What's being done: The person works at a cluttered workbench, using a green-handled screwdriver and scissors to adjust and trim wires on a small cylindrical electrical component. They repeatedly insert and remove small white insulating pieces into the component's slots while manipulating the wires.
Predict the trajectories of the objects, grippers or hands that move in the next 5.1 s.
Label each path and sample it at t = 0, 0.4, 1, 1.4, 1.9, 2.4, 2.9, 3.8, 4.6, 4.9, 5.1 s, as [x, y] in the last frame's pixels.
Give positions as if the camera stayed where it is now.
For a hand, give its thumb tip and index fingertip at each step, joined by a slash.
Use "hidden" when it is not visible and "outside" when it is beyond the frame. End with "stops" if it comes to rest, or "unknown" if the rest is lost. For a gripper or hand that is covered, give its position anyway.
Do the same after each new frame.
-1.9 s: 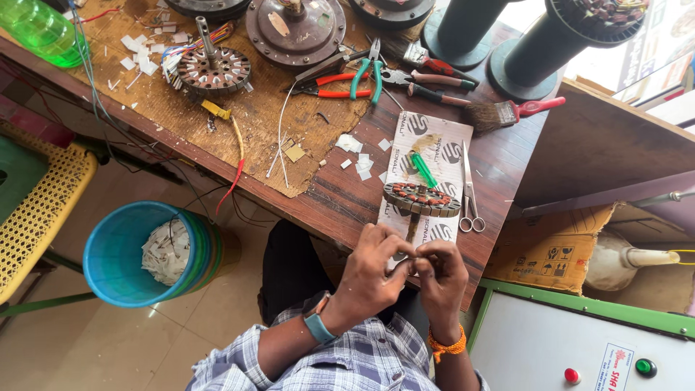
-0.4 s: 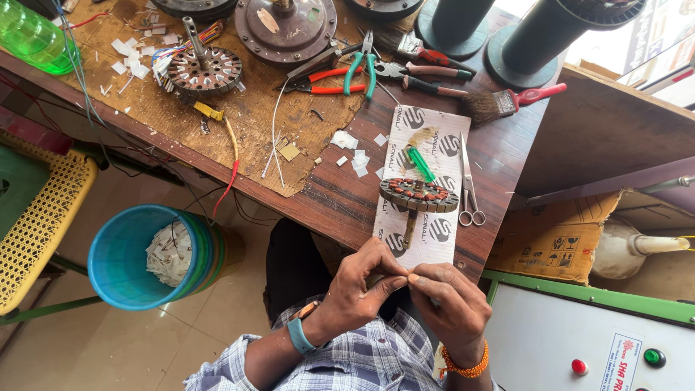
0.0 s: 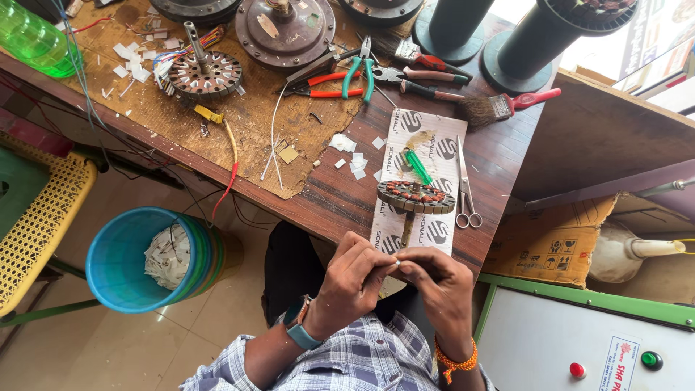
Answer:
wound motor stator with shaft: [415, 198] [415, 198] [415, 198] [415, 198] [415, 198] [429, 194] [426, 196] [424, 192] [419, 194] [411, 202] [414, 192]
small white insulating piece: [396, 261] [400, 263] [406, 267] [425, 274] [447, 282] [464, 268] [461, 256] [454, 235] [418, 220] [414, 224] [417, 228]
left hand: [394, 266]/[390, 259] [376, 252]/[376, 242] [394, 292]/[399, 268] [392, 272]/[387, 265] [425, 263]/[433, 217] [421, 207]/[440, 170] [426, 206]/[434, 166] [422, 204]/[429, 166] [404, 209]/[406, 203] [408, 208]/[407, 183] [408, 206]/[412, 182]
right hand: [405, 265]/[402, 256] [388, 249]/[388, 243] [417, 262]/[416, 259] [402, 265]/[402, 265] [455, 270]/[449, 273] [466, 271]/[468, 268] [436, 218]/[442, 218] [437, 214]/[442, 215] [423, 216]/[429, 217] [418, 217]/[424, 220] [427, 217]/[428, 215]

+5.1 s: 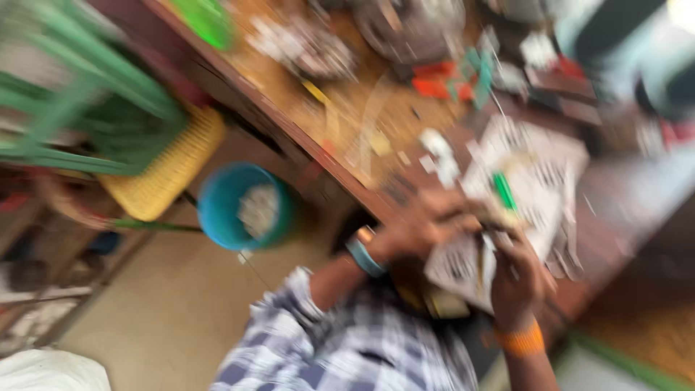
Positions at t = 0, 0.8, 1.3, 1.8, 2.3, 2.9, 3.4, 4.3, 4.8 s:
wound motor stator with shaft: [489, 215] [503, 213] [483, 235] [498, 222] [503, 220] [505, 228] [516, 220] [513, 226] [507, 220]
small white insulating piece: [484, 254] [491, 271] [495, 282] [507, 273] [505, 267] [501, 260] [530, 231] [548, 232] [541, 223]
left hand: [476, 229]/[489, 204] [489, 220]/[504, 200] [475, 239]/[487, 218] [491, 228]/[501, 210] [496, 229]/[504, 209] [504, 241]/[514, 219] [513, 232]/[514, 212] [509, 239]/[524, 209] [483, 236]/[503, 227]
right hand: [499, 246]/[501, 245] [502, 240]/[507, 237] [478, 248]/[485, 246] [495, 245]/[504, 242] [493, 247]/[499, 244] [509, 259]/[520, 262] [537, 232]/[544, 235] [551, 230]/[561, 238] [544, 222]/[553, 228]

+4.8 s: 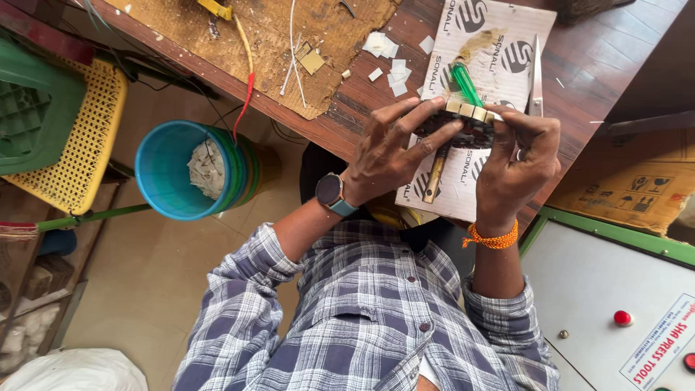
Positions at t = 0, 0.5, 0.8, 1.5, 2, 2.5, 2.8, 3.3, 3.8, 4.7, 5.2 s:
wound motor stator with shaft: [457, 122] [443, 123] [442, 126] [451, 126] [440, 120] [435, 125] [415, 121] [464, 140] [454, 142] [462, 147] [456, 142]
small white insulating piece: [496, 116] [478, 118] [475, 119] [488, 115] [485, 112] [466, 133] [453, 155] [476, 177] [462, 166] [458, 179] [449, 173]
left hand: [435, 143]/[454, 130] [415, 148]/[429, 138] [415, 144]/[435, 130] [436, 152]/[443, 155] [433, 135]/[443, 90] [436, 170]/[420, 120] [420, 140]/[398, 91] [447, 157]/[466, 117] [455, 157]/[472, 108] [466, 157]/[473, 121] [435, 157]/[449, 145]
right hand: [499, 114]/[510, 119] [481, 115]/[491, 122] [478, 117]/[489, 120] [492, 112]/[504, 116] [488, 109]/[501, 117] [473, 136]/[482, 138] [458, 152]/[463, 151] [479, 167]/[483, 173] [464, 163]/[477, 165] [458, 179]/[474, 178] [456, 167]/[465, 171]

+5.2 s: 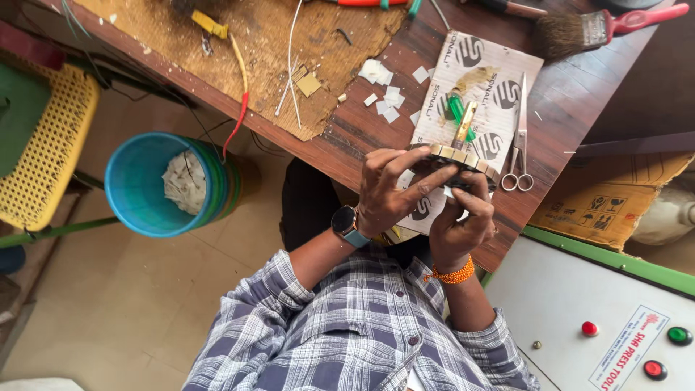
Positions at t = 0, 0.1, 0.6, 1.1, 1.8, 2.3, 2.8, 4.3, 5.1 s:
wound motor stator with shaft: [456, 164] [456, 164] [458, 164] [456, 166] [456, 168] [462, 162] [462, 163] [465, 163] [454, 189]
small white insulating piece: [448, 192] [449, 191] [454, 192] [454, 195] [445, 198] [480, 172] [478, 171] hidden hidden
left hand: [435, 176]/[452, 166] [439, 176]/[453, 166] [428, 174]/[449, 167] [431, 179]/[433, 117] [449, 180]/[461, 155] [456, 172]/[451, 149] [464, 177]/[448, 157] [463, 177]/[448, 160] [447, 211]/[470, 176]
right hand: [455, 187]/[464, 191] [454, 187]/[463, 191] [459, 187]/[467, 191] [457, 194]/[468, 196] [451, 195]/[459, 200] [486, 172]/[495, 173] [488, 176]/[485, 171] [472, 180]/[472, 175] [460, 204]/[480, 177]

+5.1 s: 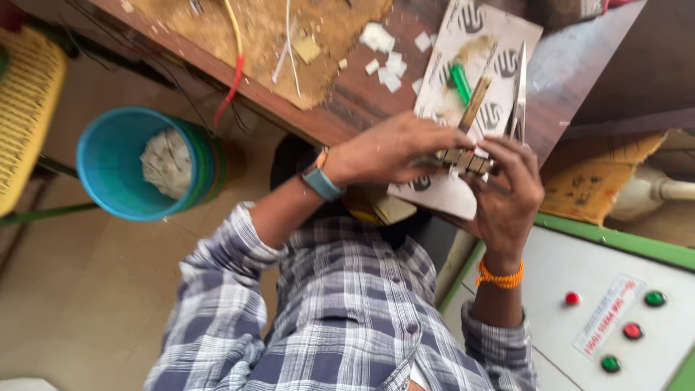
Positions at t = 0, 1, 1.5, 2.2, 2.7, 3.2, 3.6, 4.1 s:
wound motor stator with shaft: [458, 160] [430, 146] [441, 142] [439, 150] [446, 166] [448, 173] stops
left hand: [450, 182]/[475, 146] [414, 156]/[425, 123] [430, 161]/[436, 132] [433, 172]/[439, 139] [447, 186]/[456, 145] [441, 192]/[451, 157] [436, 191]/[445, 161] [438, 192]/[444, 164]
right hand: [463, 174]/[485, 146] [460, 171]/[477, 143] [537, 191]/[537, 156] [445, 164]/[458, 142] [451, 175]/[470, 148] [448, 189]/[463, 155] [448, 188]/[462, 158] [445, 186]/[456, 165]

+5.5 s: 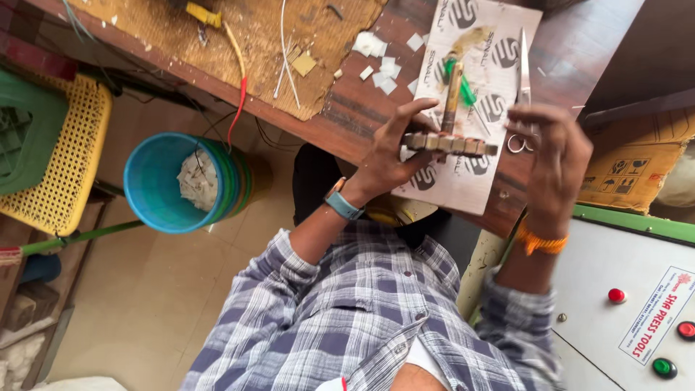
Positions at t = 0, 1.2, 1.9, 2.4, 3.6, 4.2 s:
wound motor stator with shaft: [448, 143] [458, 141] [452, 144] [451, 150] [457, 129] [462, 120]
green-handled screwdriver: [463, 86] [548, 169] [547, 169] [536, 168] [523, 134] [529, 150]
left hand: [444, 158]/[439, 113] [461, 160]/[467, 126] [454, 164]/[460, 130] [452, 160]/[461, 124] [467, 145]/[473, 108] [464, 138]/[470, 107]
right hand: [554, 117]/[522, 108] [517, 164]/[536, 154] [526, 168]/[542, 145] [510, 146]/[522, 137] [494, 129]/[508, 116] [501, 137]/[513, 130]

